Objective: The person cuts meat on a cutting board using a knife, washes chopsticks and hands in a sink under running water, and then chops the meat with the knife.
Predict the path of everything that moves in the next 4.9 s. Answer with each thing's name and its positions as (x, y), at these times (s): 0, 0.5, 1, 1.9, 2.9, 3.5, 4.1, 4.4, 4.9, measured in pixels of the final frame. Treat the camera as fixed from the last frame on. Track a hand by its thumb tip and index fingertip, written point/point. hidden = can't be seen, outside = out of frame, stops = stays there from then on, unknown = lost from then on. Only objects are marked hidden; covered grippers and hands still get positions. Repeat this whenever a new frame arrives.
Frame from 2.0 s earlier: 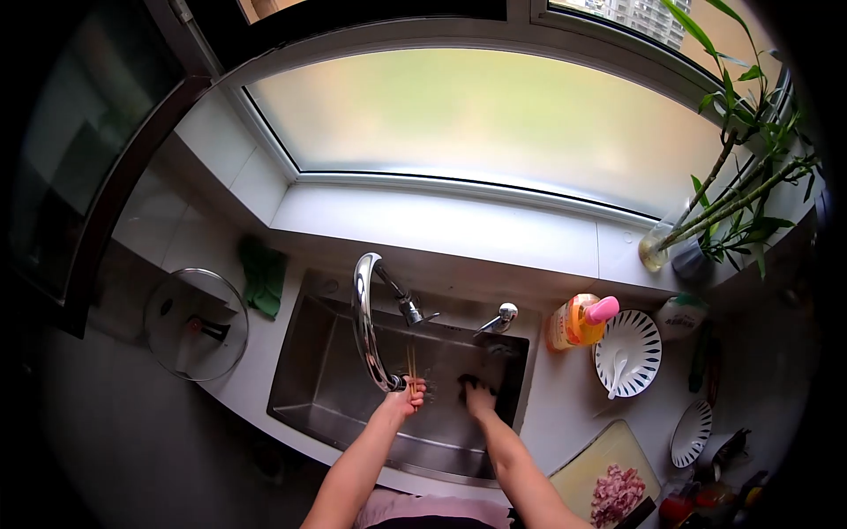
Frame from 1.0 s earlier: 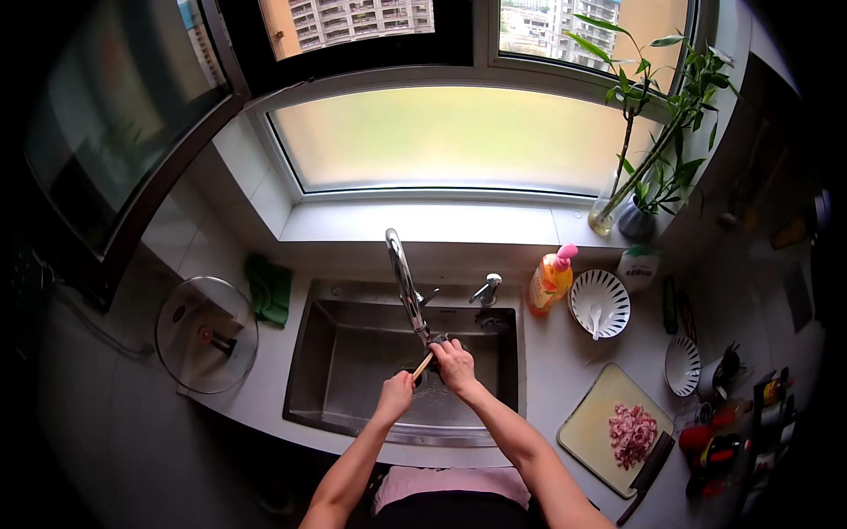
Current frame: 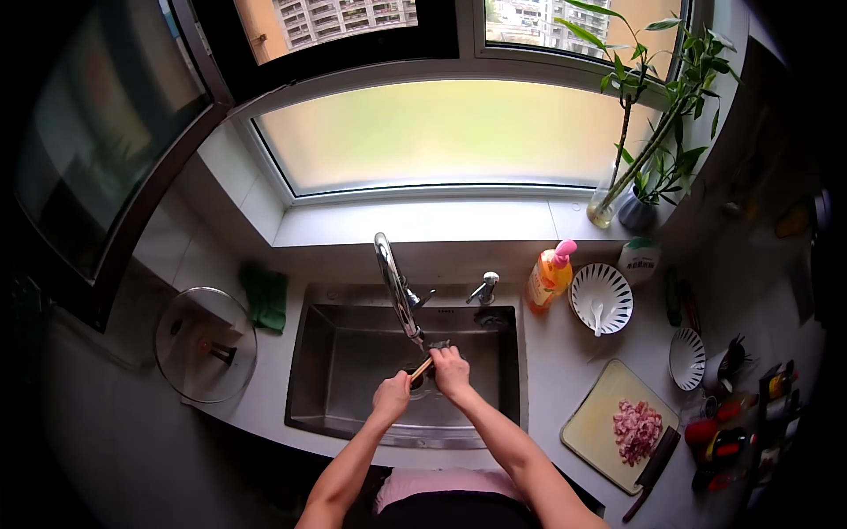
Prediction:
pair of wooden chopsticks: (421, 369) (424, 350) (425, 357) (424, 356) (414, 360) (417, 366) (409, 370) (432, 361) (425, 358)
dark steel wool scrubber: (438, 349) (423, 375) (450, 348) (415, 370) (417, 357) (439, 346) (462, 361) (474, 369) (474, 369)
left hand: (410, 376)/(404, 383) (412, 369)/(407, 373) (410, 375)/(404, 378) (408, 376)/(405, 377) (405, 378)/(402, 390) (405, 380)/(401, 393) (395, 391)/(391, 405) (433, 396)/(428, 401) (417, 342)/(429, 336)
right hand: (438, 361)/(433, 353) (424, 382)/(417, 365) (444, 354)/(444, 351) (419, 375)/(410, 363) (418, 366)/(415, 359) (433, 357)/(428, 349) (465, 365)/(463, 348) (432, 351)/(424, 354) (433, 355)/(428, 356)

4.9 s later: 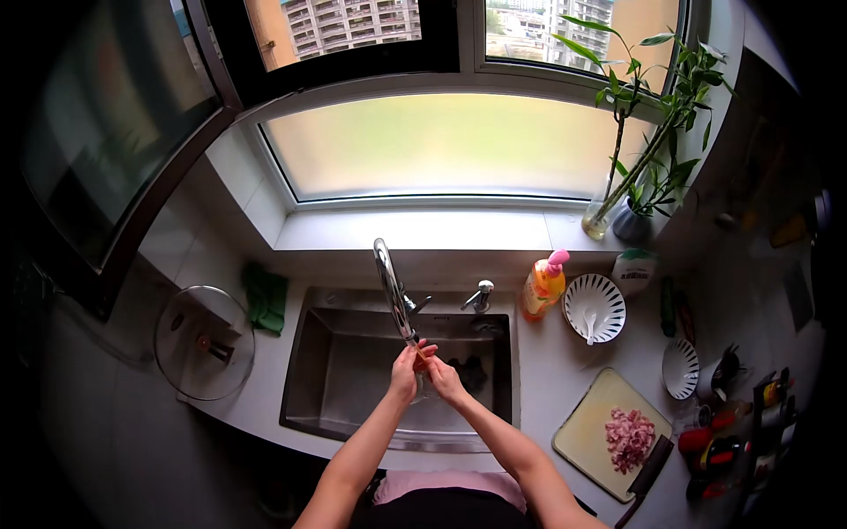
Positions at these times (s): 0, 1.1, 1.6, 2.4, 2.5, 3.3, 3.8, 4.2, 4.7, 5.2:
pair of wooden chopsticks: (420, 362) (430, 378) (431, 375) hidden hidden hidden hidden hidden hidden hidden
left hand: (412, 346)/(424, 340) (408, 344)/(417, 358) (411, 341)/(418, 355) (413, 345)/(425, 354) (411, 346)/(424, 349) (410, 342)/(423, 348) (411, 356)/(418, 347) (416, 345)/(421, 343) (416, 348)/(426, 346) (411, 346)/(421, 340)
right hand: (427, 360)/(422, 360) (421, 297)/(421, 298) (422, 296)/(421, 298) (431, 356)/(423, 353) (428, 357)/(421, 353) (416, 356)/(409, 354) (417, 350)/(412, 365) (421, 352)/(413, 347) (421, 353)/(408, 357) (417, 354)/(409, 349)

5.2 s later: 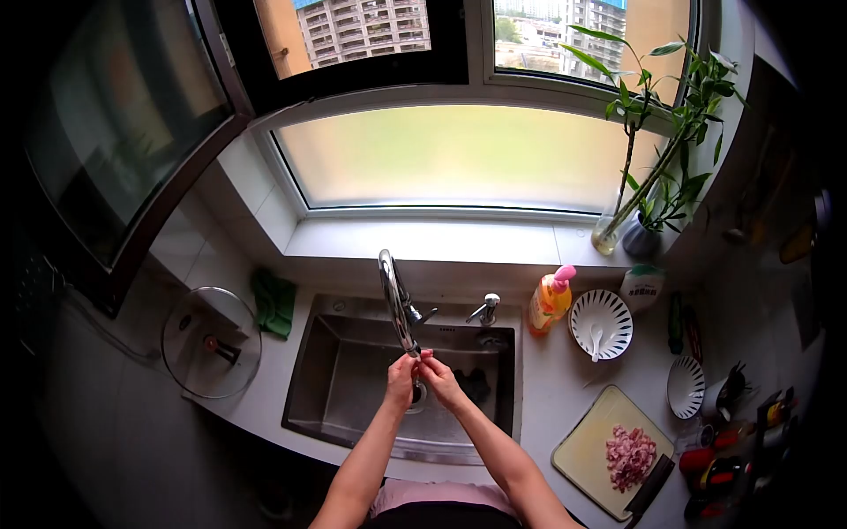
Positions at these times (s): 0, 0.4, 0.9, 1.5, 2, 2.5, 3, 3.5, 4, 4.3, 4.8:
pair of wooden chopsticks: hidden (420, 366) (428, 361) (435, 373) (494, 386) (527, 390) (615, 403) (751, 404) hidden hidden hidden
left hand: (413, 357)/(424, 351) (420, 361)/(426, 354) (425, 355)/(430, 351) (433, 367)/(435, 361) (448, 389)/(453, 386) (474, 401)/(484, 403) (550, 403)/(551, 392) (649, 421)/(650, 414) (625, 406)/(627, 398) (601, 418)/(602, 411) (625, 420)/(641, 407)
right hand: (419, 365)/(412, 360) (420, 364)/(411, 361) (427, 330)/(433, 316) (427, 384)/(432, 370) (503, 371)/(506, 371) (536, 375)/(534, 373) (635, 401)/(629, 401) (751, 401)/(751, 400) (726, 413)/(735, 405) (629, 516)/(644, 510) (621, 526)/(632, 527)

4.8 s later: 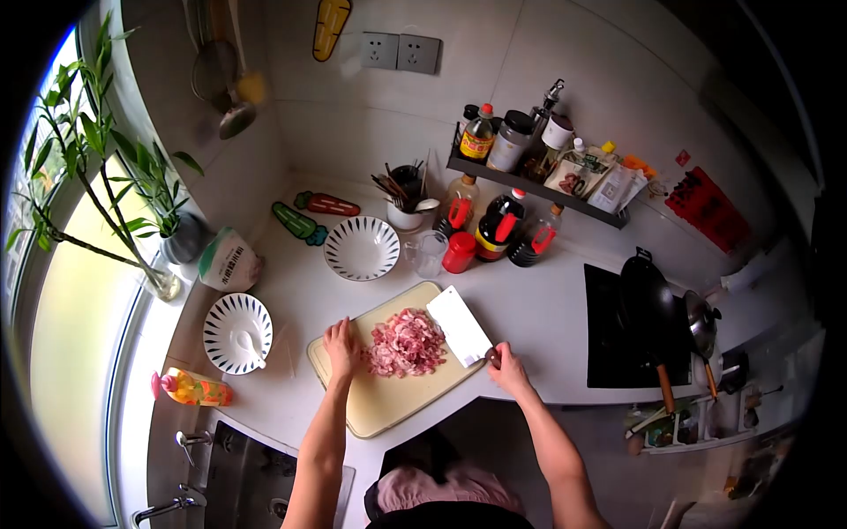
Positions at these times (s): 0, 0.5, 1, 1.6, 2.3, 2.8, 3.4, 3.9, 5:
cleaver with a dark handle: (459, 327) (469, 339) (461, 346) (456, 359) (422, 354) (408, 345) (402, 357) (413, 347) (403, 334)
pale yellow cutting board: (394, 358) (409, 375) stops
pile of diced raw meat: (405, 344) (405, 344) (422, 366) (426, 369) (408, 368) stops
left hand: (353, 340)/(347, 318) (365, 376)/(360, 358) (392, 353)/(387, 344) (431, 368)/(431, 357) (433, 436)/(415, 415) (434, 433)/(424, 418) (428, 414)/(408, 413) (380, 405)/(377, 403) (368, 401)/(367, 395)
right hand: (489, 364)/(498, 351) (487, 376)/(497, 373) (489, 383)/(498, 379) (479, 395)/(481, 401) (463, 393)/(474, 386) (447, 387)/(459, 379) (432, 389)/(445, 380) (443, 380)/(456, 375) (441, 381)/(453, 370)

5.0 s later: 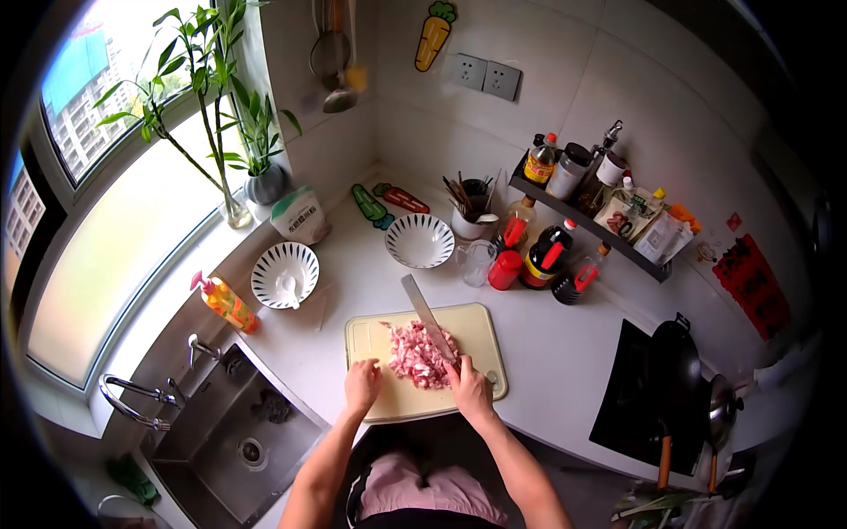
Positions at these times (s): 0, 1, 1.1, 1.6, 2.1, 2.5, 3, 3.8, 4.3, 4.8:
cleaver with a dark handle: (429, 319) (470, 323) (456, 321) (419, 330) (447, 328) (412, 340) (411, 338) (430, 339) (437, 329) (438, 322)
left hand: (375, 370)/(377, 364) (396, 343)/(399, 335) (383, 361)/(382, 351) (385, 393)/(372, 372) (385, 393)/(374, 372) (384, 391)/(372, 369) (395, 406)/(374, 373) stops
right hand: (446, 366)/(461, 363) (501, 334)/(506, 344) (490, 326)/(495, 336) (451, 315)/(459, 310) (490, 352)/(505, 344) (439, 371)/(453, 366) (436, 376)/(452, 373) (449, 372)/(465, 371) (456, 368)/(472, 369) (460, 362)/(476, 361)

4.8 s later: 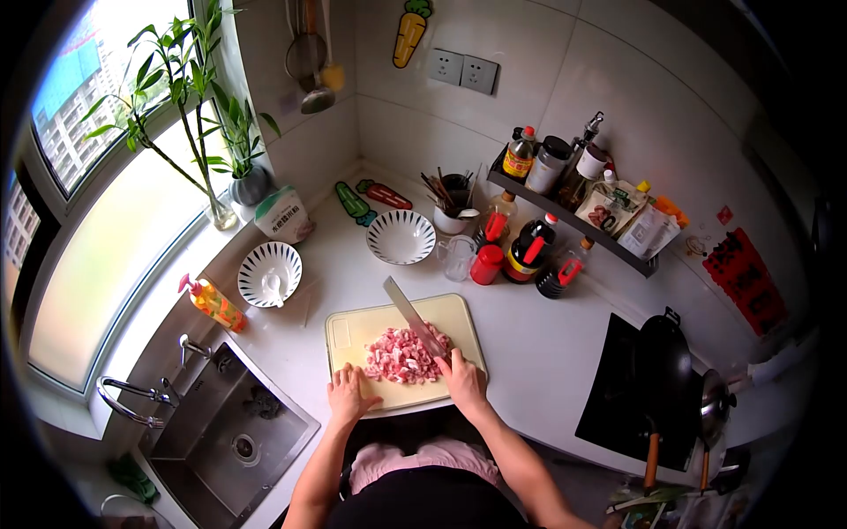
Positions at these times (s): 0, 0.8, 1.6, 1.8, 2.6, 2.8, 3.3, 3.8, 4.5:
cleaver with a dark handle: (414, 319) (420, 312) (435, 320) (476, 329) (418, 307) (422, 309) (408, 310) (406, 304) (407, 312)
right hand: (437, 358)/(453, 357) (444, 352)/(461, 354) (456, 356)/(469, 360) (491, 360)/(494, 372) (443, 347)/(458, 350) (446, 337)/(461, 336) (440, 346)/(456, 344) stops

